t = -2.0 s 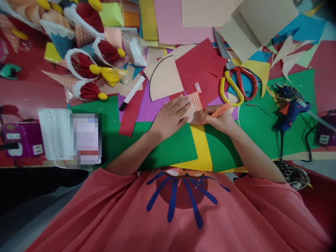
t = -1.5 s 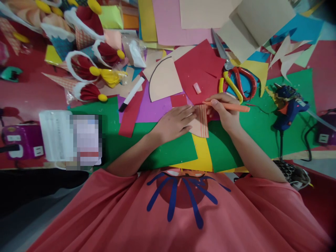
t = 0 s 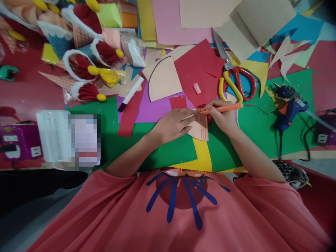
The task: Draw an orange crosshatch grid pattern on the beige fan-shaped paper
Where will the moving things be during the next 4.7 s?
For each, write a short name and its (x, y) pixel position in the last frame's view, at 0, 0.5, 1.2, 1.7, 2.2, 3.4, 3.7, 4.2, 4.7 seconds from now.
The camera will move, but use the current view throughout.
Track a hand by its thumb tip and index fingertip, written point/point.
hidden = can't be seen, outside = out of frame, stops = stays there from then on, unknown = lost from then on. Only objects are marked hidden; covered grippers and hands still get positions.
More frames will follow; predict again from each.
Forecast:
beige fan-shaped paper with orange stripes: (198, 124) (197, 119) (197, 119) (197, 119) (197, 114) (197, 113) (197, 113) (197, 113) (195, 109)
left hand: (192, 125)/(195, 119) (190, 122)/(195, 112) (190, 122)/(196, 111) (190, 122)/(196, 111) (190, 122)/(195, 106) (190, 120)/(194, 106) (190, 121)/(194, 106) (191, 121)/(193, 106) (190, 118)/(192, 103)

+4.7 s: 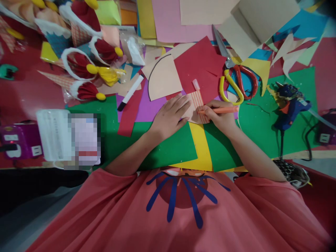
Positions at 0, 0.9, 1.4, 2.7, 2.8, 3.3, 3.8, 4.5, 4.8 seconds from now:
beige fan-shaped paper with orange stripes: (195, 108) (194, 107) (194, 107) (200, 122) (200, 122) (200, 122) (200, 122) (198, 114) (198, 114)
left hand: (190, 118)/(192, 102) (189, 117)/(192, 101) (190, 118)/(192, 101) (194, 129)/(197, 116) (194, 128)/(197, 117) (193, 128)/(197, 117) (193, 125)/(196, 115) (187, 116)/(195, 107) (187, 116)/(196, 107)
right hand: (202, 108)/(201, 113) (201, 114)/(206, 121) (202, 115)/(207, 122) (201, 103)/(201, 108) (201, 103)/(201, 107) (202, 103)/(201, 108) (202, 106)/(202, 112) (203, 103)/(200, 106) (202, 104)/(199, 108)

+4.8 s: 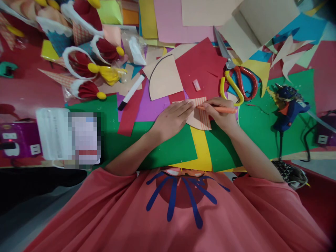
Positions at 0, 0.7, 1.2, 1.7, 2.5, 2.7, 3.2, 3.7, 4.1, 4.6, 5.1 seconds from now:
orange marker pen: (217, 109) (223, 110) (217, 110) (218, 111) (219, 111) (218, 111) (218, 112) (217, 114) (217, 115) (222, 111) (227, 108)
left hand: (187, 117)/(196, 107) (188, 117)/(193, 106) (187, 116)/(193, 104) (187, 116)/(192, 104) (189, 118)/(193, 103) (189, 118)/(192, 103) (189, 118)/(192, 103) (189, 118)/(192, 103) (189, 118)/(192, 103) (188, 118)/(192, 103) (192, 124)/(196, 114)
right hand: (202, 104)/(199, 109) (208, 103)/(202, 108) (202, 106)/(199, 109) (202, 109)/(202, 114) (204, 106)/(201, 111) (203, 107)/(201, 111) (203, 110)/(207, 117) (203, 115)/(208, 122) (204, 116)/(208, 123) (208, 113)/(209, 120) (213, 100)/(206, 102)

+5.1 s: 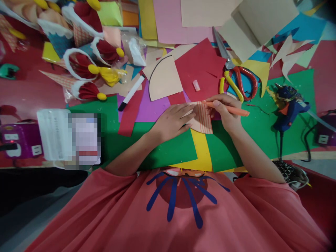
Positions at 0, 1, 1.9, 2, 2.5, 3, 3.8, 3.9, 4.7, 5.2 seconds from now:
beige fan-shaped paper with orange stripes: (200, 117) (202, 125) (202, 124) (202, 124) (201, 118) (200, 117) (200, 117) (200, 116) (199, 112) (199, 112)
orange marker pen: (227, 109) (221, 109) (219, 109) (219, 110) (227, 111) (218, 109) (220, 110) (224, 111) (218, 110) (219, 111)
right hand: (212, 100)/(206, 102) (207, 104)/(208, 111) (205, 106)/(207, 112) (205, 107)/(207, 114) (212, 102)/(210, 109) (203, 103)/(204, 110) (204, 108)/(207, 115) (208, 105)/(208, 111) (204, 106)/(203, 112) (204, 109)/(207, 116)

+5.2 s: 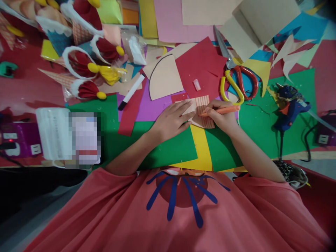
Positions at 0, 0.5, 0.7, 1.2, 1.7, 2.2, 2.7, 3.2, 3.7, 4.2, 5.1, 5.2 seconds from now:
beige fan-shaped paper with orange stripes: (200, 112) (199, 108) (198, 108) (199, 107) (198, 107) (197, 103) (197, 103) (197, 102) (197, 102) (196, 102) (205, 121) (205, 121)
left hand: (191, 121)/(195, 113) (190, 119)/(196, 109) (190, 120)/(196, 109) (190, 120)/(196, 111) (191, 121)/(195, 117) (189, 120)/(196, 109) (190, 121)/(196, 115) (190, 121)/(196, 115) (190, 121)/(196, 115) (190, 121)/(196, 115) (193, 133)/(200, 123) (193, 133)/(199, 122)
right hand: (204, 109)/(208, 116) (205, 104)/(204, 110) (203, 105)/(204, 110) (206, 107)/(209, 114) (206, 108)/(210, 116) (207, 104)/(208, 111) (204, 105)/(208, 112) (205, 105)/(209, 112) (206, 109)/(213, 115) (207, 109)/(212, 117) (207, 101)/(205, 107) (206, 102)/(204, 108)

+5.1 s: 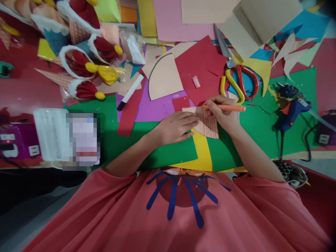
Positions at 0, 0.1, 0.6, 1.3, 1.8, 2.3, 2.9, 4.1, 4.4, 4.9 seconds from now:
beige fan-shaped paper with orange stripes: (205, 121) (205, 121) (205, 121) (205, 121) (204, 116) (204, 116) (203, 112) (201, 108) stops
left hand: (193, 133)/(200, 123) (193, 133)/(199, 122) (193, 133)/(199, 123) (194, 133)/(198, 123) (193, 129)/(197, 118) (192, 128)/(197, 118) (191, 124)/(196, 115) (190, 122)/(196, 114) (191, 122)/(195, 117) (191, 123)/(195, 118)
right hand: (207, 101)/(205, 107) (206, 102)/(204, 108) (205, 104)/(204, 110) (208, 104)/(207, 112) (208, 100)/(207, 106) (205, 103)/(204, 109) (206, 104)/(204, 107) (205, 105)/(206, 111) (203, 105)/(205, 111) (203, 108)/(207, 114)

